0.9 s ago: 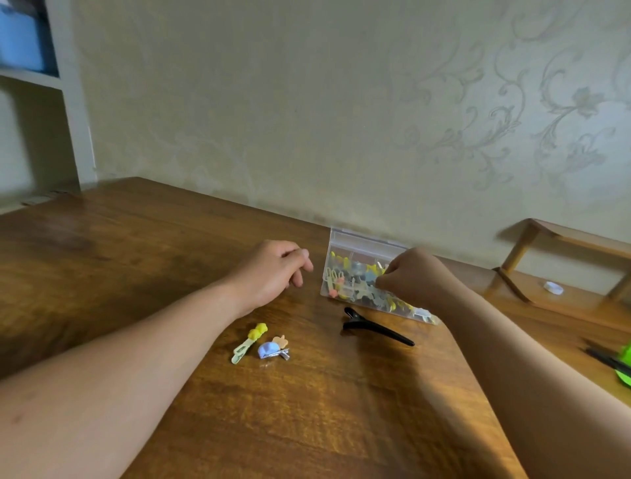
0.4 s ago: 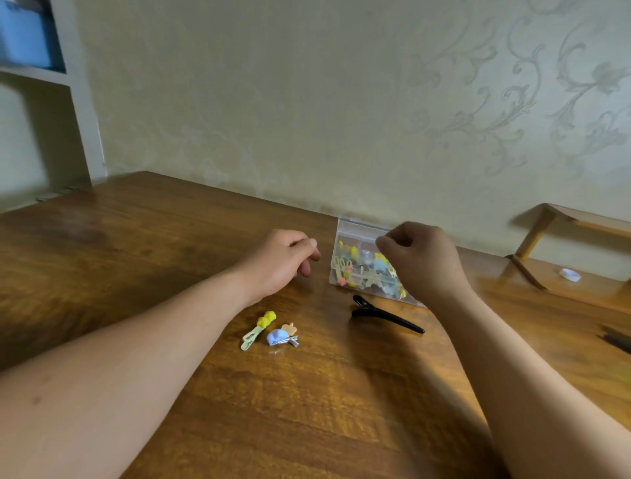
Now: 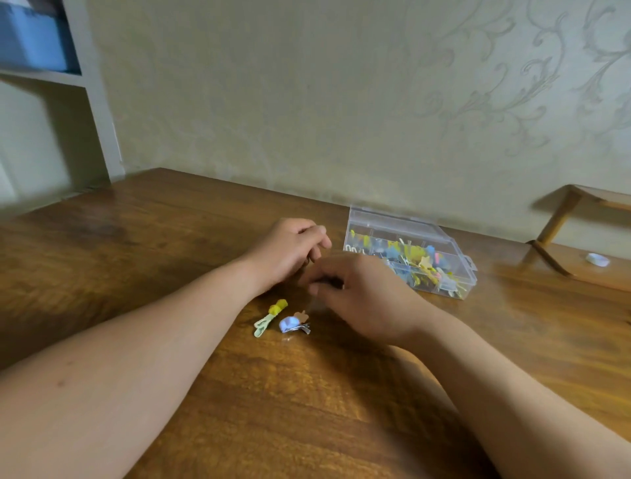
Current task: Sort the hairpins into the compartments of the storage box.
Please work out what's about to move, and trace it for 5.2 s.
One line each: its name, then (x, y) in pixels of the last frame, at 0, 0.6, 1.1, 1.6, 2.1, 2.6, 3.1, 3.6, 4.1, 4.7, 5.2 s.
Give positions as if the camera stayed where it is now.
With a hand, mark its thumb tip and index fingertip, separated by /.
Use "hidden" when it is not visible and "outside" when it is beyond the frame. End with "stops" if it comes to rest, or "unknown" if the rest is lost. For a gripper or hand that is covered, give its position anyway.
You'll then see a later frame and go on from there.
pale green hairpin with yellow ornament: (270, 317) (282, 297) (394, 245) (395, 245) hidden hidden hidden hidden hidden hidden hidden
left hand: (321, 227)/(328, 249) (310, 219)/(322, 237) (308, 219)/(322, 236) (309, 219)/(323, 237) (311, 221)/(323, 238) (312, 222)/(324, 240) stops
right hand: (315, 286)/(298, 285) (305, 293)/(299, 287) (407, 244)/(403, 243) (400, 248)/(407, 257) (389, 234)/(395, 251) (312, 314)/(306, 311) (368, 238)/(373, 244) (371, 231)/(370, 244) (290, 332)/(286, 318) (375, 227)/(380, 230) (351, 243)/(360, 247)

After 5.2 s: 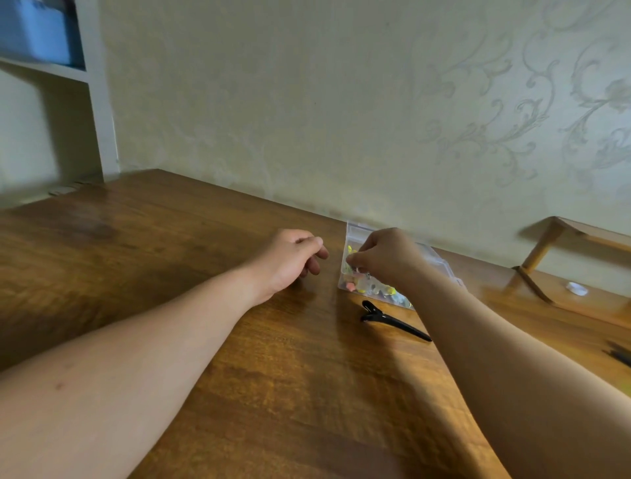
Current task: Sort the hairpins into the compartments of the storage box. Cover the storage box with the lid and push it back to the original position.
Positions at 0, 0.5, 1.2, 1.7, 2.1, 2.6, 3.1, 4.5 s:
long black hair clip: (393, 322) (393, 322) (379, 289) (381, 268) (399, 266) (403, 276) (403, 276) hidden
clear plastic storage box with hinged lid: (380, 277) (380, 277) (380, 277) (380, 277) (380, 277) (380, 277) (393, 273) (310, 239)
left hand: (316, 239)/(327, 257) (317, 240)/(328, 258) (342, 255)/(338, 278) (369, 267)/(375, 273) (337, 250)/(341, 245) (327, 244)/(332, 239) (349, 231)/(345, 244) (279, 247)/(275, 221)
right hand: (349, 259)/(358, 264) (388, 259)/(391, 272) (377, 292)/(367, 266) (395, 266)/(393, 265) (409, 264)/(402, 262) (442, 243)/(441, 252) (443, 260)/(435, 269) (329, 267)/(345, 243)

